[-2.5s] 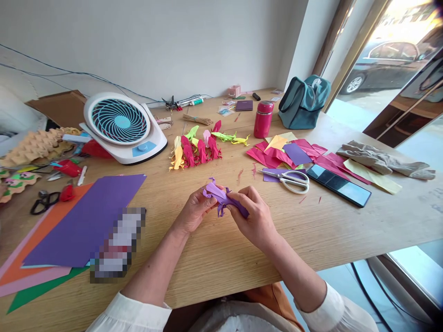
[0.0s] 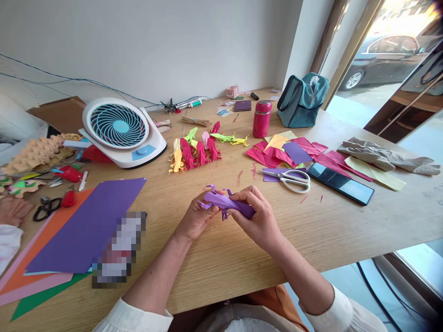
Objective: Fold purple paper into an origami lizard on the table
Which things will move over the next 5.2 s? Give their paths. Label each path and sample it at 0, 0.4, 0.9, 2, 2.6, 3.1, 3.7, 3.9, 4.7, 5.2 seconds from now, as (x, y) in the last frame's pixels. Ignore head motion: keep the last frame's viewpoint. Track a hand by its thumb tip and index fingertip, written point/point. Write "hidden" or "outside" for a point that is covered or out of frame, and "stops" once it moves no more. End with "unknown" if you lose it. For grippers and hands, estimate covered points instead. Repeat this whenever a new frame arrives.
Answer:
left hand: (221, 207)/(222, 195) (219, 207)/(222, 195) (219, 207)/(221, 195) (225, 208)/(225, 198) (229, 213)/(230, 198) (228, 210)/(232, 204) (228, 210)/(224, 207) (229, 210)/(223, 209) (231, 211)/(227, 204) (231, 211)/(231, 209)

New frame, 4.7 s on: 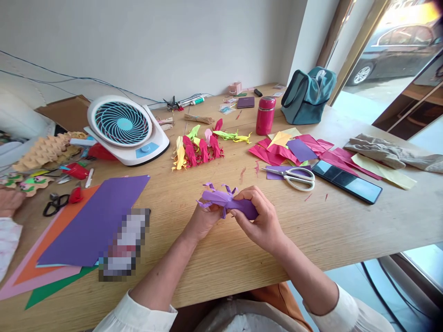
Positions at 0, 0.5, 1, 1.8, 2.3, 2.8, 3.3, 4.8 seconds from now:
left hand: (233, 208)/(230, 202) (234, 208)/(234, 206) (229, 205)/(233, 206) (232, 209)/(230, 214) (229, 207)/(227, 213) (221, 211)/(215, 188) (219, 207)/(225, 196) (223, 208)/(228, 198)
right hand: (233, 210)/(234, 203) (235, 209)/(233, 200) (236, 207)/(233, 198) (238, 209)/(233, 204) (235, 210)/(232, 202) (235, 207)/(234, 200) (235, 208)/(233, 200) (239, 202)/(237, 201)

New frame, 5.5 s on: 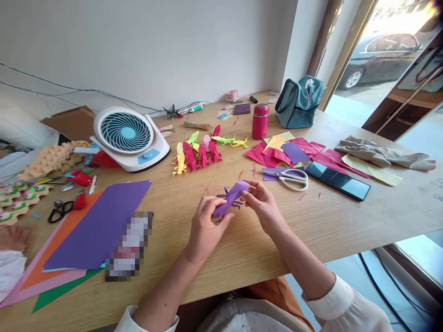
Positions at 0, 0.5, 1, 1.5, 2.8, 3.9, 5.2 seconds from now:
purple origami lizard: (231, 197) (226, 214) (229, 214) (230, 217) (230, 201) (230, 210) (229, 208)
left hand: (229, 213)/(227, 204) (209, 224)/(212, 220) (226, 204)/(226, 199) (226, 210)/(225, 210) (229, 222)/(224, 206) (225, 216)/(229, 208) (224, 214)/(225, 208)
right hand: (241, 191)/(242, 183) (247, 200)/(245, 191) (245, 212)/(242, 211) (231, 235)/(236, 218) (234, 192)/(240, 183) (235, 212)/(229, 207) (235, 209)/(228, 204)

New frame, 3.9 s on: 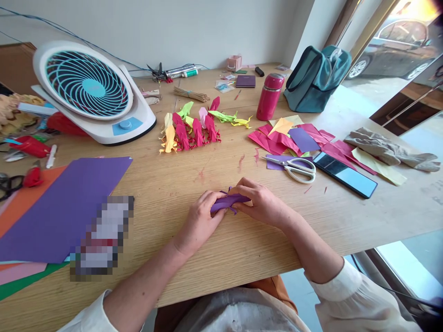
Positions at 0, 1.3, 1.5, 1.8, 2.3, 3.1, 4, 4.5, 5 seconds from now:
purple origami lizard: (229, 201) (228, 198) (227, 200) (227, 200) (226, 200) (223, 196) stops
left hand: (223, 207)/(228, 198) (221, 204)/(224, 198) (221, 204)/(224, 198) (222, 205)/(226, 198) (224, 205)/(225, 195) (209, 194)/(210, 198) (219, 189)/(214, 199) (220, 189)/(213, 199) (214, 187)/(212, 194)
right hand: (235, 204)/(228, 197) (235, 199)/(227, 193) (234, 202)/(226, 195) (235, 202)/(225, 197) (233, 204)/(225, 193) (243, 191)/(238, 189) (225, 211)/(228, 200) (224, 213)/(227, 206) (238, 198)/(236, 192)

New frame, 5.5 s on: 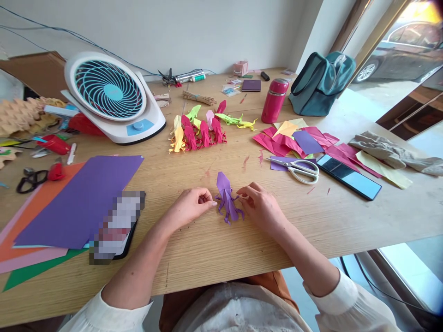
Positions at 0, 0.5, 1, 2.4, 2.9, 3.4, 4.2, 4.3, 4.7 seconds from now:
left hand: (217, 203)/(212, 206) (216, 201)/(210, 207) (224, 180)/(221, 182) (213, 202)/(225, 197) (215, 212)/(226, 202) (219, 213)/(222, 207) (224, 223)/(225, 220) (216, 221)/(222, 218) (208, 203)/(213, 199)
right hand: (243, 198)/(237, 197) (242, 200)/(235, 198) (232, 205)/(228, 196) (237, 203)/(223, 200) (236, 208)/(225, 206) (240, 202)/(228, 196) (241, 200)/(231, 196) (241, 196)/(233, 192) (231, 187)/(226, 188)

